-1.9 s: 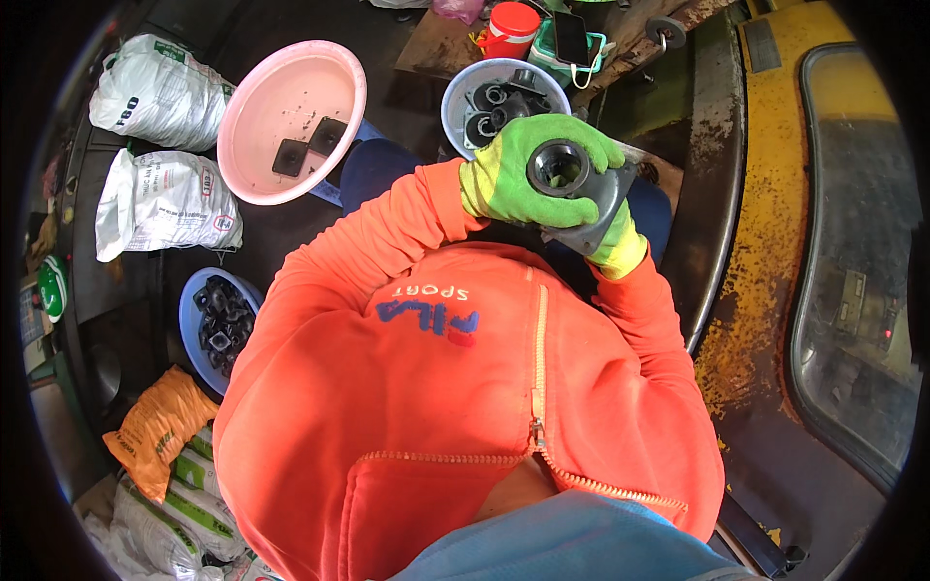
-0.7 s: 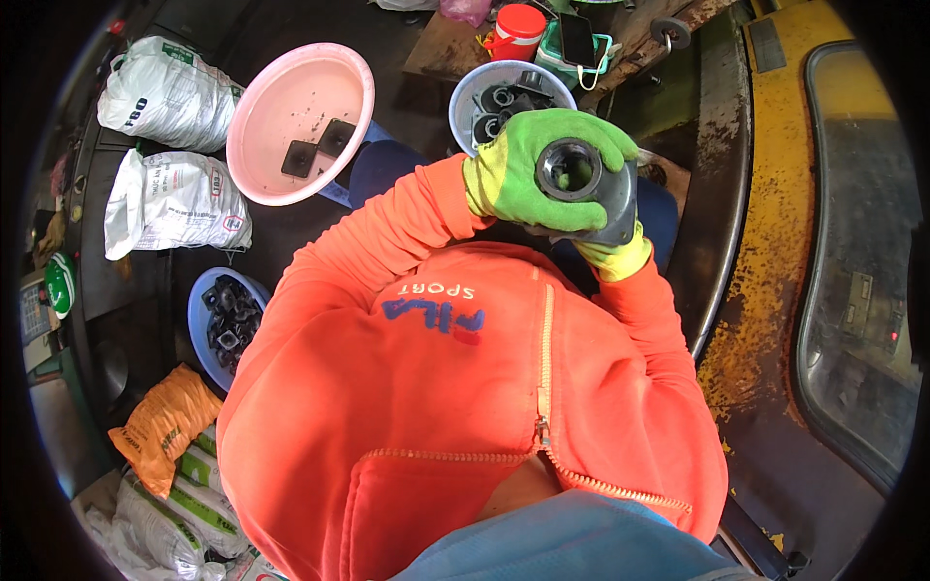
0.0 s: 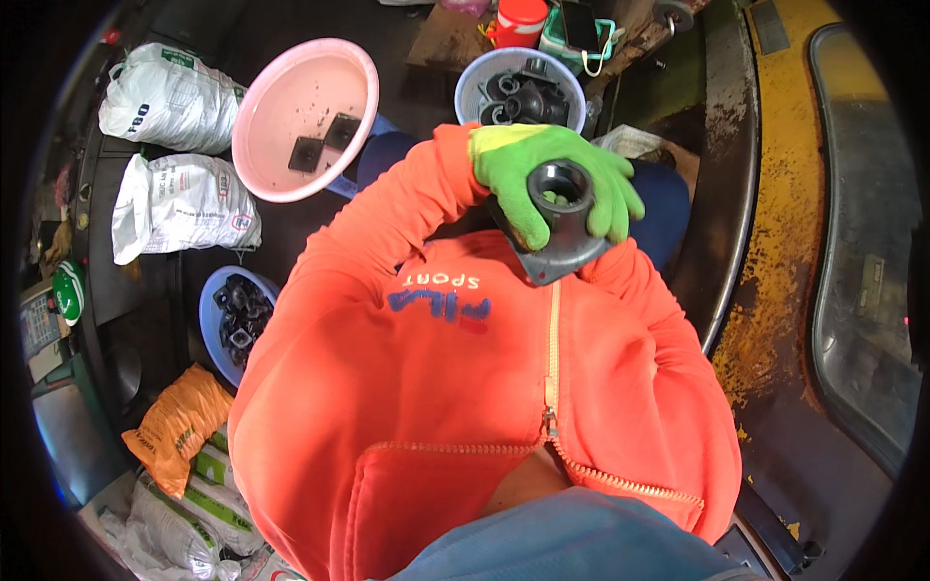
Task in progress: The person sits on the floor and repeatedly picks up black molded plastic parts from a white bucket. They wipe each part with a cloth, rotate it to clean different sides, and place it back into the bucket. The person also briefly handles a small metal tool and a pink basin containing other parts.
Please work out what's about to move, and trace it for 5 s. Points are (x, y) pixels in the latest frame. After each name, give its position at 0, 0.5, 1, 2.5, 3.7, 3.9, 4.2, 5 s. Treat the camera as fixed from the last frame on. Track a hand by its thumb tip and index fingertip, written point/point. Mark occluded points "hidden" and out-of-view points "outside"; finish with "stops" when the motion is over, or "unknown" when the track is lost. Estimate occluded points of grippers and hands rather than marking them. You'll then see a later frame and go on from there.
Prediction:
black plastic flanged socket: (558, 215) (550, 114) (518, 128) (534, 86) (527, 119) (530, 113) (530, 107) (541, 91)
black-handled trimming knife: hidden (582, 202) (599, 140) (592, 180) (597, 149) (598, 152) (588, 157) (573, 180)
left hand: (550, 246)/(605, 213) (504, 51)/(540, 37) (503, 78)/(551, 85) (531, 105)/(526, 19) (510, 92)/(558, 57) (510, 94)/(558, 52) (515, 99)/(561, 38) (545, 130)/(544, 10)
right hand: (551, 174)/(516, 150) (585, 115)/(564, 109) (582, 136)/(577, 113) (583, 123)/(544, 135) (582, 141)/(571, 114) (577, 144)/(571, 115) (569, 152)/(566, 126) (566, 146)/(542, 134)

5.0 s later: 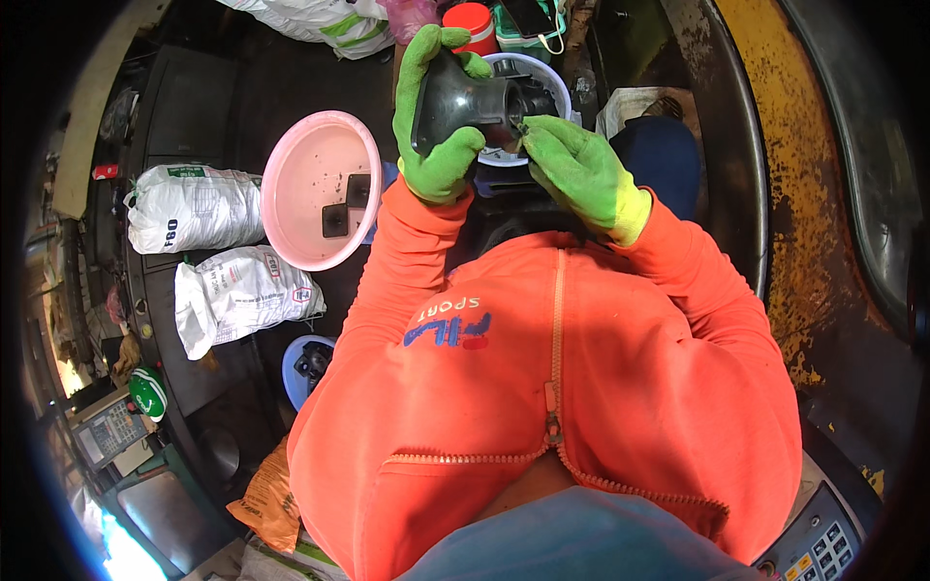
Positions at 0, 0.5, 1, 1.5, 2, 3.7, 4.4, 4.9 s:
black plastic flanged socket: (465, 107) (450, 100) (459, 123) (388, 154) (308, 376) hidden hidden hidden
black-handled trimming knife: (549, 170) (603, 106) (580, 97) (558, 127) (567, 158) (480, 130) (487, 130) (515, 117)
left hand: (479, 143)/(436, 31) (436, 117)/(418, 35) (434, 128)/(440, 56) (337, 155)/(373, 96) (311, 390)/(318, 370) (483, 116)/(495, 108) (485, 107)/(498, 117) (528, 89)/(532, 101)
right hand: (527, 141)/(504, 138) (606, 49)/(548, 65) (540, 90)/(530, 82) (542, 96)/(531, 105) (553, 122)/(547, 130) unknown

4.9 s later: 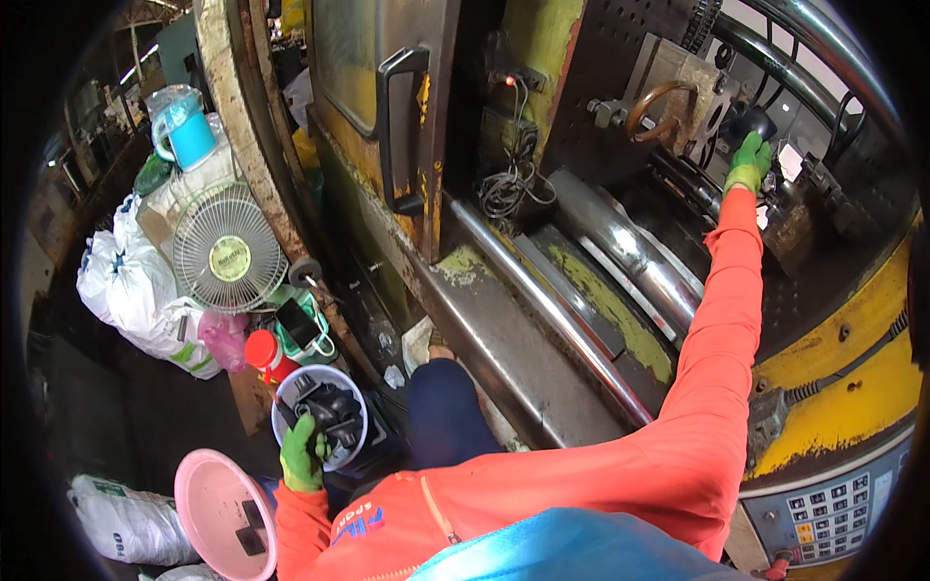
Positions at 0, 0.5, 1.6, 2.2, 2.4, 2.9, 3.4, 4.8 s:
black plastic flanged socket: (750, 128) (328, 320) (227, 520) stops
black-handled trimming knife: (310, 440) (283, 350) hidden (336, 460) stops
yellow sliding machine door with window: (363, 87) (363, 87) (354, 104) (377, 101) (497, 288) stops
left hand: (306, 415)/(315, 421) (294, 352)/(317, 351) (241, 459)/(244, 457) (327, 448)/(336, 443) (329, 449)/(339, 442) (329, 451)/(335, 448) stops
right hand: (753, 131)/(754, 136) (358, 350)/(321, 345) (408, 178)/(434, 158) (485, 277)/(513, 248) (553, 261)/(587, 242) (661, 329)/(690, 316) (667, 319)/(676, 312) (660, 338)/(684, 321)

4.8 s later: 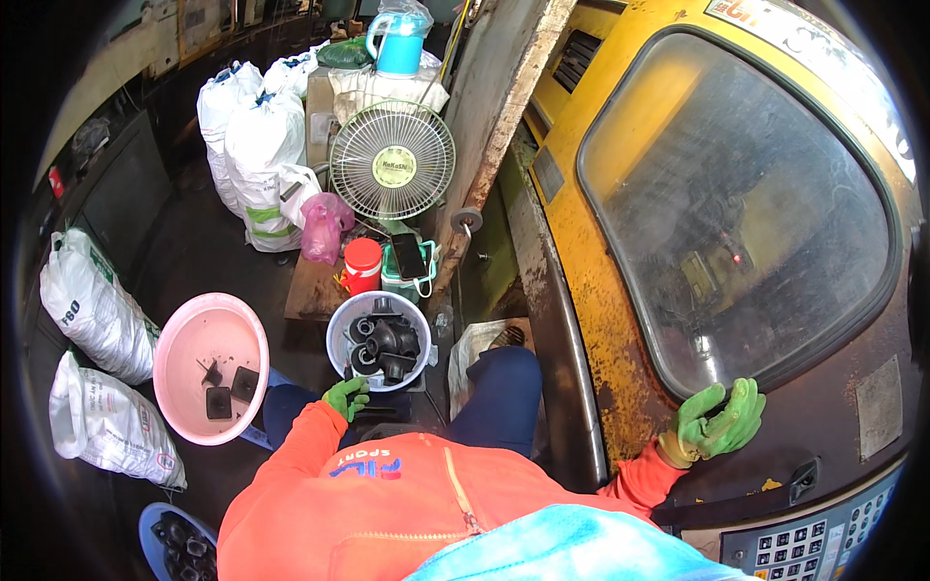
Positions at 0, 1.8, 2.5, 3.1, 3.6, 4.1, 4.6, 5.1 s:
black plastic flanged socket: hidden hidden (380, 334) (429, 358) (449, 355) (459, 361) (455, 368) (449, 362)
black-handled trimming knife: (357, 389) (451, 385) (469, 392) (450, 401) (444, 406) (441, 409) (436, 413) (432, 410)
left hand: (357, 379)/(363, 380) (447, 412)/(451, 399) (392, 362)/(390, 358) (429, 380)/(419, 323) (457, 361)/(433, 328) (468, 368)/(451, 334) (463, 378)/(459, 346) (458, 374)/(450, 339)
right hand: (729, 386)/(746, 379) (457, 365)/(449, 357) (470, 360)/(462, 360) (451, 348)/(435, 344) (442, 370)/(444, 347) (436, 369)/(437, 346) (434, 391)/(432, 364) (438, 363)/(438, 343)

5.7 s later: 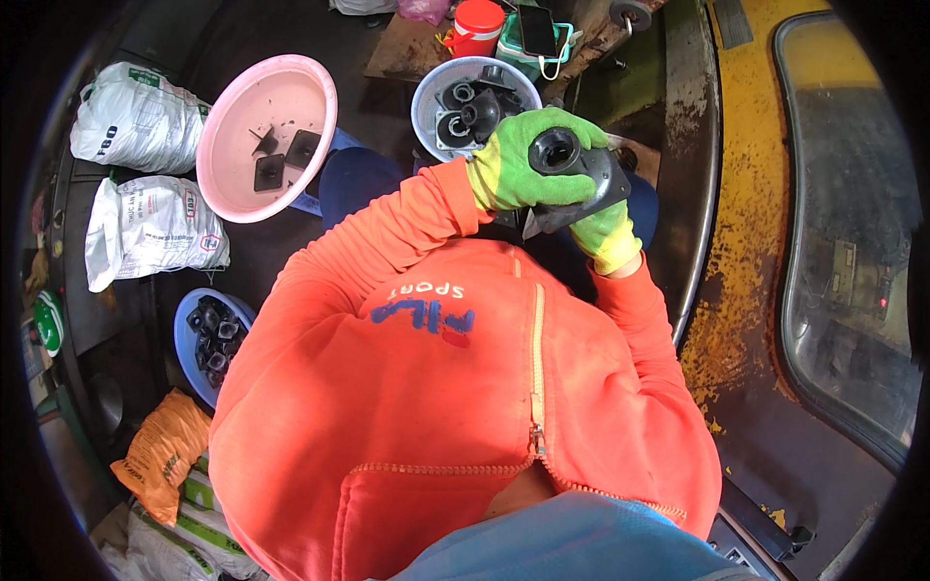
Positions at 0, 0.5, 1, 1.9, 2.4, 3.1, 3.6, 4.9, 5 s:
black plastic flanged socket: (570, 171) (542, 210) (574, 169) (535, 207) (567, 156) (549, 180) (541, 201) (576, 150) (573, 131)
left hand: (580, 191)/(588, 146) (508, 242)/(567, 221) (586, 195)/(591, 148) (510, 242)/(562, 226) (582, 175)/(575, 127) (555, 206)/(578, 168) (512, 236)/(580, 213) (552, 181)/(608, 118) (580, 172)/(592, 108)
right hand: (539, 190)/(544, 154) (505, 217)/(513, 156) (530, 169)/(553, 128) (502, 218)/(512, 160) (549, 153)/(553, 123) (512, 228)/(515, 158) (512, 188)/(514, 144) (514, 174)/(528, 122) (552, 149)/(564, 103)

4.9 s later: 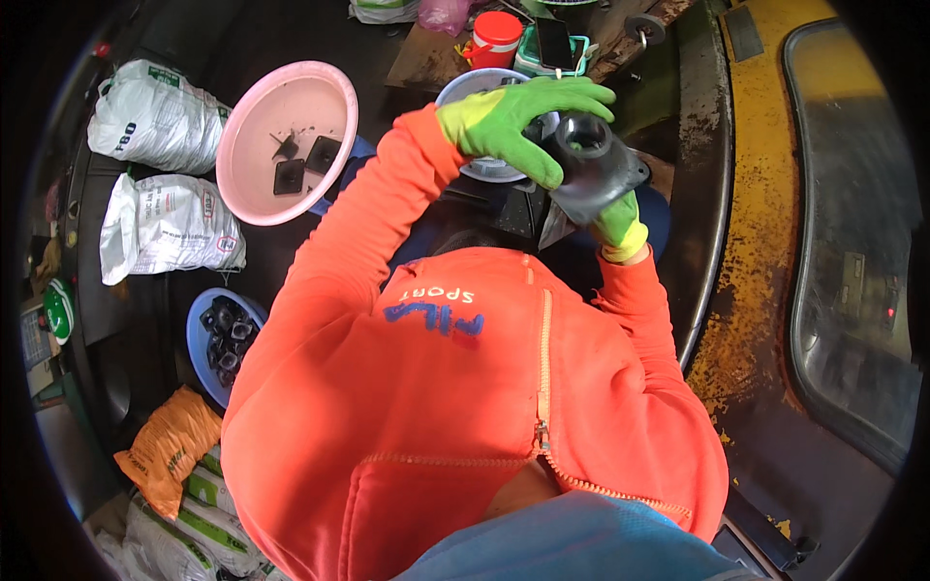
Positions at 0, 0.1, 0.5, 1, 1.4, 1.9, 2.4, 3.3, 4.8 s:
black plastic flanged socket: (593, 163) (590, 144) (575, 179) (564, 226) (548, 135) (508, 142) (505, 133) (526, 115) (512, 141)
black-handled trimming knife: hidden hidden (551, 238) (560, 232) (566, 227) (587, 161) (577, 169) (574, 201) (577, 182)
left hand: (569, 193)/(623, 132) (596, 184)/(608, 121) (586, 207)/(604, 156) (549, 258)/(600, 230) (544, 126)/(543, 51) (485, 94)/(529, 98) (493, 110)/(533, 83) (520, 151)/(534, 78) (498, 139)/(543, 77)
right hand: (532, 185)/(546, 134) (570, 161)/(581, 116) (537, 190)/(553, 147) (532, 209)/(532, 161) (584, 153)/(572, 144) (575, 156)/(569, 136) (556, 166)/(554, 140) (570, 154)/(529, 165) (559, 174)/(555, 152)

